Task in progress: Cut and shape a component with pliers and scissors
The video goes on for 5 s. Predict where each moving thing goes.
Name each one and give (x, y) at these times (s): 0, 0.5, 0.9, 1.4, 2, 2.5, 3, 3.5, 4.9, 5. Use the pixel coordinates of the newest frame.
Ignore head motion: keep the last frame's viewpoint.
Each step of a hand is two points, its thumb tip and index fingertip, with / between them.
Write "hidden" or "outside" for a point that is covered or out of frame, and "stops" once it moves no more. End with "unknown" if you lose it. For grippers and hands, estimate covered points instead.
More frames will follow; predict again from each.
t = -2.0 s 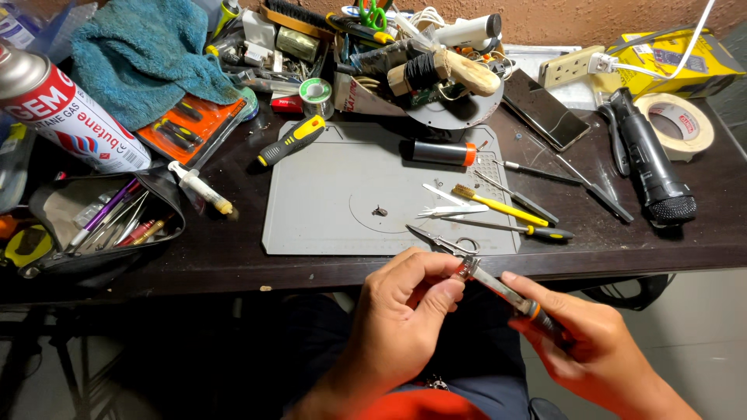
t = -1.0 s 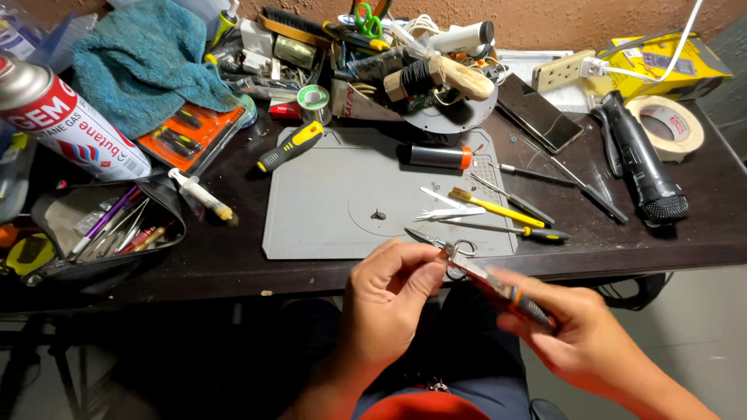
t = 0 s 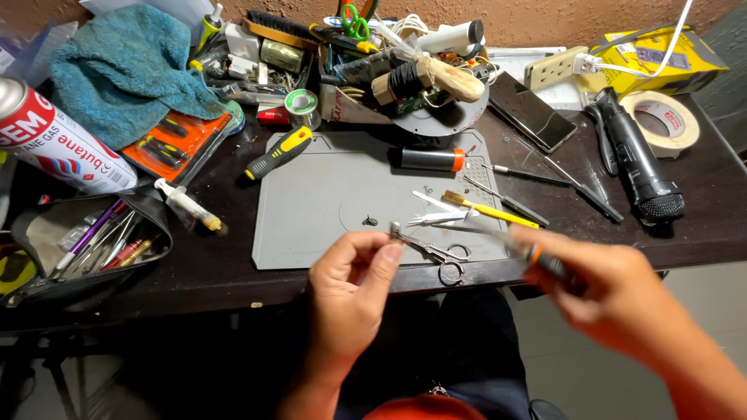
orange and black pliers: (537, 255) (530, 160) (524, 149) (584, 220) stops
small metal scissors: (434, 253) (434, 253) (434, 253) (434, 253) (434, 253) (434, 253) (434, 253) (426, 253) (414, 300) (411, 299)
small metal component: (396, 232) (341, 216) (340, 220) (339, 223) (344, 217) (348, 213) (354, 216) (348, 227) (382, 244) (386, 248)
left hand: (393, 250)/(395, 247) (341, 232)/(341, 229) (341, 237)/(337, 230) (339, 242)/(336, 230) (344, 236)/(342, 222) (346, 231)/(347, 218) (348, 232)/(353, 224) (351, 235)/(354, 229) (379, 241)/(376, 224) (382, 246)/(382, 229)
right hand: (536, 285)/(515, 238) (557, 165)/(531, 146) (576, 141)/(539, 122) (615, 240)/(599, 212) (586, 242)/(600, 211) (595, 251)/(605, 216) (526, 263)/(521, 235) (444, 265)/(427, 246) (416, 335)/(405, 296) (412, 336)/(403, 299)

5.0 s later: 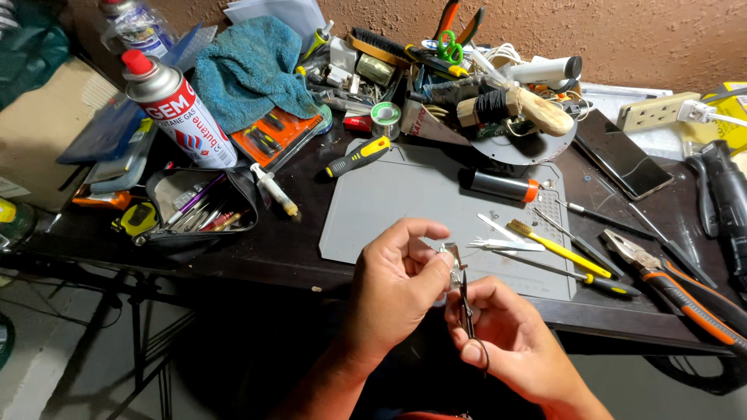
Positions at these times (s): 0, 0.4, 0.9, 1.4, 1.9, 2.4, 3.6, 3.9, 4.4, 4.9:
small metal scissors: (467, 315) (469, 316) (474, 323) (468, 319) (464, 319) (462, 328) (468, 328) (470, 328) (482, 318) (471, 322)
small metal component: (451, 260) (455, 273) (454, 286) (450, 281) (446, 280) (448, 291) (452, 292) (452, 292) (473, 280) (461, 282)
left hand: (447, 258)/(450, 242) (452, 273)/(448, 255) (452, 277)/(444, 269) (448, 273)/(441, 266) (439, 278)/(434, 269) (441, 287)/(438, 284) (448, 291)/(444, 294) (447, 292)/(446, 295) (451, 290)/(462, 287) (462, 297)/(459, 299)
right hand: (464, 349)/(458, 313) (468, 351)/(454, 314) (472, 349)/(446, 313) (465, 344)/(443, 315) (460, 347)/(465, 309) (464, 351)/(462, 319) (468, 350)/(467, 313) (467, 352)/(471, 316) (483, 347)/(483, 304) (463, 352)/(470, 301)

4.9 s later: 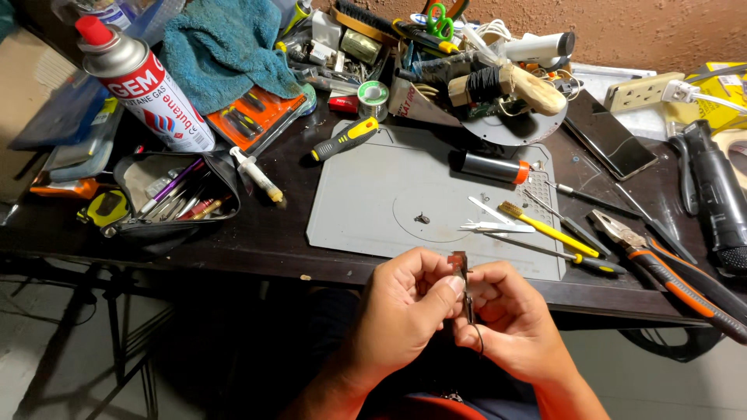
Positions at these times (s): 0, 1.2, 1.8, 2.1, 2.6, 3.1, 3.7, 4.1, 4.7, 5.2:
small metal scissors: (469, 306) (500, 268) (496, 265) (496, 265) (496, 265) (496, 265) (496, 265) (496, 265) (486, 259) (500, 242)
small metal component: (458, 266) (425, 202) (435, 215) (439, 225) (449, 225) (453, 230) (435, 211) (427, 204) (437, 211) (440, 215)
left hand: (458, 281)/(456, 283) (412, 212)/(414, 215) (425, 228)/(413, 207) (433, 238)/(422, 210) (433, 226)/(443, 230) (438, 236)/(443, 230) (418, 215)/(420, 208) (416, 213)/(411, 212) (427, 222)/(427, 206) (429, 225)/(430, 222)
right hand: (461, 336)/(466, 285) (521, 301)/(529, 272) (488, 226)/(482, 220) (458, 223)/(449, 219) (464, 217)/(456, 206) (467, 223)/(464, 209) (654, 279)/(669, 255) (648, 265)/(653, 244) (497, 279)/(481, 246) (507, 265)/(486, 217)

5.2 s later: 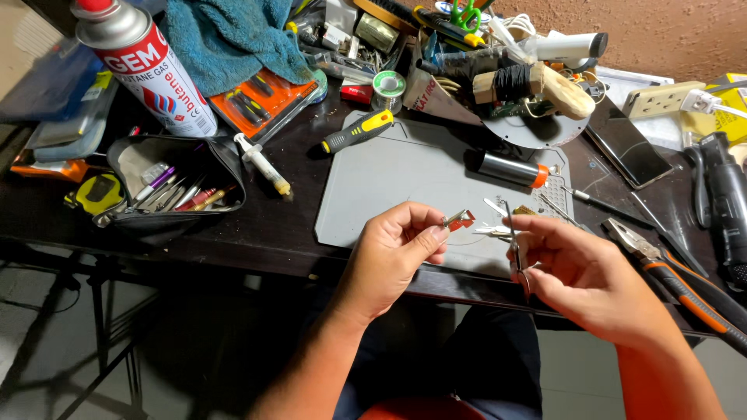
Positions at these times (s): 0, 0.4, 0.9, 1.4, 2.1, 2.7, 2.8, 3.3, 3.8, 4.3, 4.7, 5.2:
orange and black pliers: (668, 271) (668, 271) (681, 272) (732, 266) (584, 330) (569, 334) (569, 340) (557, 354) (552, 343) (552, 344) (554, 342) (545, 337)
small metal component: (458, 220) (453, 222) (491, 234) (489, 241) (529, 278) (512, 293) (514, 297) (523, 308) (512, 298) (530, 305) (535, 309) (517, 291)
left hand: (446, 231)/(447, 227) (439, 228)/(444, 225) (477, 241)/(476, 236) (482, 239)/(490, 232) (530, 261)/(535, 251) (521, 273)/(519, 263) (521, 274)/(522, 266) (508, 315)/(515, 310) (495, 307)/(504, 303) (511, 314)/(522, 310) (516, 317)/(524, 315) (500, 305)/(511, 298)
right hand: (524, 276)/(504, 225) (537, 256)/(532, 240) (672, 301)/(691, 268) (740, 294)/(740, 258) (582, 355)/(568, 309) (567, 352)/(562, 309) (567, 352)/(569, 313) (553, 367)/(543, 336) (535, 356)/(531, 315) (542, 354)/(538, 337) (538, 351)/(530, 322) (544, 349)/(534, 313)

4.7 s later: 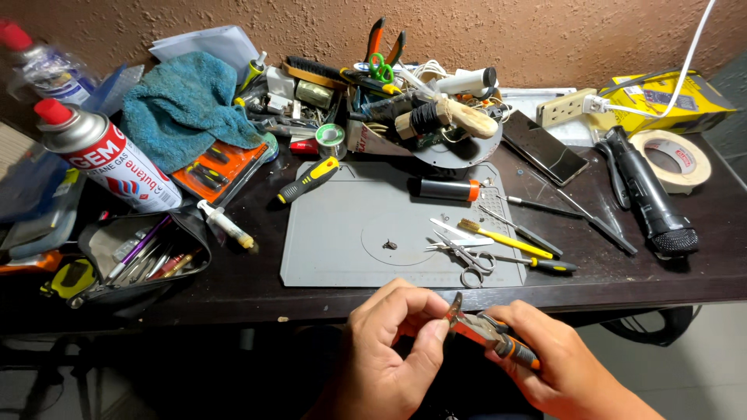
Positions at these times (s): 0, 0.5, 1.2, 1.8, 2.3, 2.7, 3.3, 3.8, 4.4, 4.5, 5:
orange and black pliers: (504, 339) (499, 337) (506, 330) (514, 328) (516, 330) (510, 324) (640, 268) (627, 256) (614, 260) stops
small metal scissors: (465, 258) (465, 258) (465, 258) (465, 258) (465, 258) (465, 258) (465, 258) (465, 258) (460, 262) (460, 262) (466, 242)
small metal component: (454, 309) (447, 297) (452, 291) (452, 296) (458, 296) (437, 272) (389, 243) (371, 238) stops
left hand: (439, 320)/(447, 317) (435, 313)/(442, 304) (440, 307)/(446, 300) (440, 308)/(447, 301) (444, 303)/(454, 300) (424, 280)/(429, 271) (388, 252)/(387, 242) (369, 240)/(366, 237) (364, 237)/(361, 231) (364, 236)/(361, 234) (355, 236)/(363, 229)
right hand: (493, 351)/(482, 325) (504, 349)/(486, 316) (506, 345)/(489, 308) (519, 343)/(497, 304) (513, 345)/(501, 317) (528, 352)/(498, 314) (633, 288)/(649, 254) (636, 283)/(644, 244) (474, 276)/(459, 255) (479, 274)/(457, 254) (465, 272)/(457, 226)

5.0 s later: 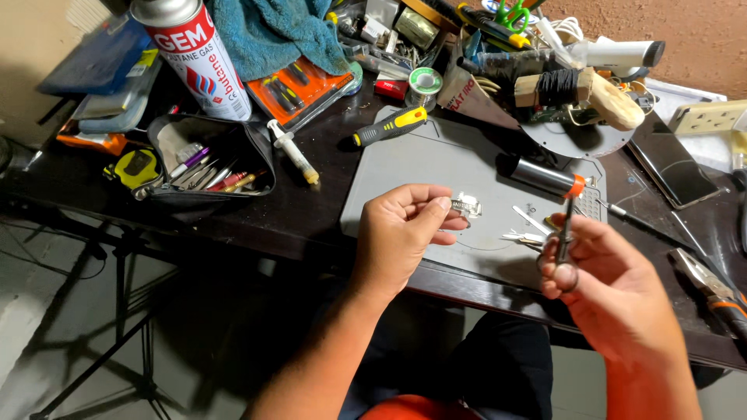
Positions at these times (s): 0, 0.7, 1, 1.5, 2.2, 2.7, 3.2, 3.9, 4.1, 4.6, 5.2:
small metal scissors: (565, 243) (486, 264) (477, 258) (480, 253) (487, 259) (494, 259) (495, 262) (496, 266) (496, 264) (488, 257) (571, 288)
small metal component: (466, 208) (462, 194) (463, 200) (469, 208) (472, 219) (473, 223) (475, 227) (481, 231) (480, 230) (478, 224) (508, 250)
left hand: (444, 202)/(452, 196) (447, 205)/(446, 201) (446, 208)/(444, 202) (461, 215)/(462, 211) (461, 229)/(465, 226) (461, 234)/(466, 232) (464, 238)/(468, 238) (468, 242)/(471, 241) (467, 242)/(471, 241) (469, 236)/(471, 237) (504, 255)/(497, 263)
right hand: (558, 275)/(562, 222) (472, 297)/(481, 268) (466, 293)/(461, 252) (462, 281)/(463, 235) (473, 299)/(467, 253) (470, 298)/(471, 260) (462, 290)/(470, 266) (460, 294)/(469, 266) (461, 290)/(472, 267) (456, 290)/(465, 267) (532, 315)/(576, 277)

